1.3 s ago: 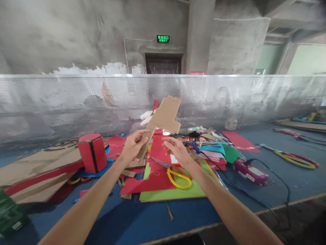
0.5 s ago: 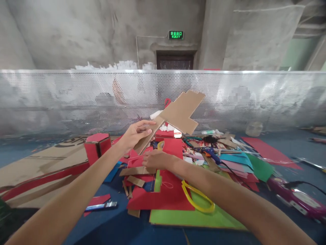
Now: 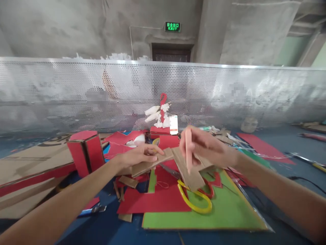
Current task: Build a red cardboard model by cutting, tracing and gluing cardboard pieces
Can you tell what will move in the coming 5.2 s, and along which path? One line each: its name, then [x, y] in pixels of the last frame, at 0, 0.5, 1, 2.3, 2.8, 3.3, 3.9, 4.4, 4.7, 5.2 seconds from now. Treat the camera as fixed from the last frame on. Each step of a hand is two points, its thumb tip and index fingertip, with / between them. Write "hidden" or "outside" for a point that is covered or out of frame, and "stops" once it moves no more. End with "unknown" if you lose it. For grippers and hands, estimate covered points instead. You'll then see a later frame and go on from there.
stepped brown cardboard piece: [187, 165] [197, 175] [197, 177] [199, 171] [198, 170] [199, 173] [198, 178] [193, 174] [195, 175] [195, 176]
pale pink pen: [189, 150] [172, 150] [169, 154] [169, 156] [170, 155] [170, 153] [170, 154] [181, 144] [188, 145] [186, 156]
creased cardboard template strip: [152, 162] [154, 169] [155, 170] [159, 174] [158, 170] [163, 168] [166, 168] [169, 167] stops
left hand: [158, 160]/[163, 156] [164, 169]/[167, 167] [160, 167]/[162, 167] [128, 197]/[154, 174] unknown
right hand: [188, 146]/[189, 152] [174, 165]/[174, 163] [175, 172]/[174, 167] [175, 172]/[175, 169] [178, 171]/[177, 168] [177, 170]/[176, 167] [178, 170]/[176, 166] [178, 151]/[174, 149] [181, 143]/[185, 148] [182, 163]/[182, 165]

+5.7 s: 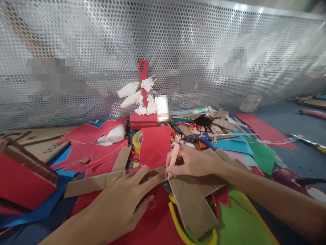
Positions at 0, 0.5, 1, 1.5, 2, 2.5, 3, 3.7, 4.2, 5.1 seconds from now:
stepped brown cardboard piece: [191, 189] [191, 187] [192, 187] [192, 186] [189, 185] [188, 185] stops
pale pink pen: [174, 159] [173, 153] [175, 154] [175, 153] [172, 152] [170, 151] [163, 152] [159, 154] [155, 156] [141, 162]
creased cardboard template strip: [157, 174] [157, 174] [155, 175] [141, 181] [138, 184] [138, 185] [137, 186] [135, 188] [136, 187] [134, 189]
left hand: [146, 192]/[165, 176] [146, 194]/[165, 178] [149, 200]/[162, 180] [153, 201]/[162, 180] [164, 206]/[163, 178] [165, 205]/[163, 177] [166, 206]/[164, 178] [167, 207]/[164, 178] stops
right hand: [168, 171]/[171, 177] [165, 162]/[169, 169] [166, 161]/[171, 171] [165, 158]/[167, 166] [162, 159]/[169, 168] [160, 156]/[167, 165] [154, 162]/[162, 168] [150, 163]/[155, 172] [148, 164]/[151, 173] [133, 173]/[135, 181]

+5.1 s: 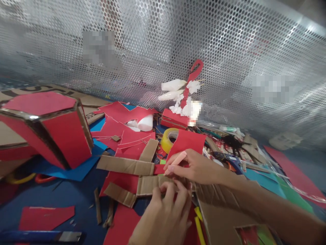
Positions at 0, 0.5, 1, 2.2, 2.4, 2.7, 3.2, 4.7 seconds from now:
stepped brown cardboard piece: [220, 203] [218, 206] [218, 205] [235, 219] [240, 226] [248, 226] [229, 102] [209, 136]
pale pink pen: [176, 162] [159, 165] [162, 150] [200, 176] [203, 177] [201, 176] [196, 198] [177, 215]
yellow-handled scissors: [198, 219] [198, 219] [198, 219] [198, 219] [198, 219] [198, 219] [198, 219] [245, 216]
creased cardboard template strip: [157, 184] [152, 186] [155, 184] [139, 165] hidden hidden hidden hidden
left hand: [193, 219]/[187, 188] [195, 216]/[190, 184] [190, 214]/[190, 184] [149, 160]/[152, 157] [174, 176]/[169, 178] [185, 223]/[183, 208] [175, 147]/[171, 124] [175, 158]/[166, 152]
right hand: [168, 170]/[166, 178] [151, 175]/[148, 181] [147, 158]/[138, 167] [198, 199]/[192, 175] [201, 204]/[193, 178] [201, 209]/[189, 177] outside/[203, 239] outside/[233, 216]

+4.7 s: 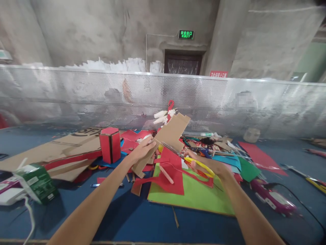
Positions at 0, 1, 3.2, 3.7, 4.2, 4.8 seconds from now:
stepped brown cardboard piece: [172, 133] [176, 138] [171, 143] [172, 143] [175, 147] [174, 151]
yellow-handled scissors: [191, 162] [185, 162] hidden hidden [182, 159] [191, 181]
left hand: [158, 143]/[156, 144] [160, 145]/[158, 148] [157, 149]/[155, 151] [157, 147]/[156, 151] [156, 148]/[155, 151] [155, 149]/[154, 147]
right hand: [188, 168]/[186, 162] [180, 163]/[182, 164] unknown

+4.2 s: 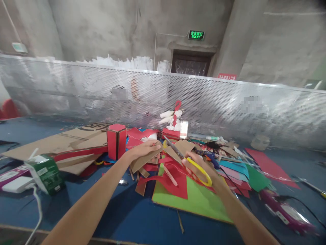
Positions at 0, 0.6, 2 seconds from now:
stepped brown cardboard piece: [182, 148] [181, 153] [214, 143]
yellow-handled scissors: [190, 162] [198, 185] [198, 185]
narrow brown cardboard strip: [145, 158] [148, 161] [161, 161]
left hand: [163, 148]/[161, 151] [161, 149]/[160, 147] [167, 160]/[170, 155]
right hand: [183, 162]/[182, 162] [190, 167]/[187, 158] [175, 159]/[172, 153]

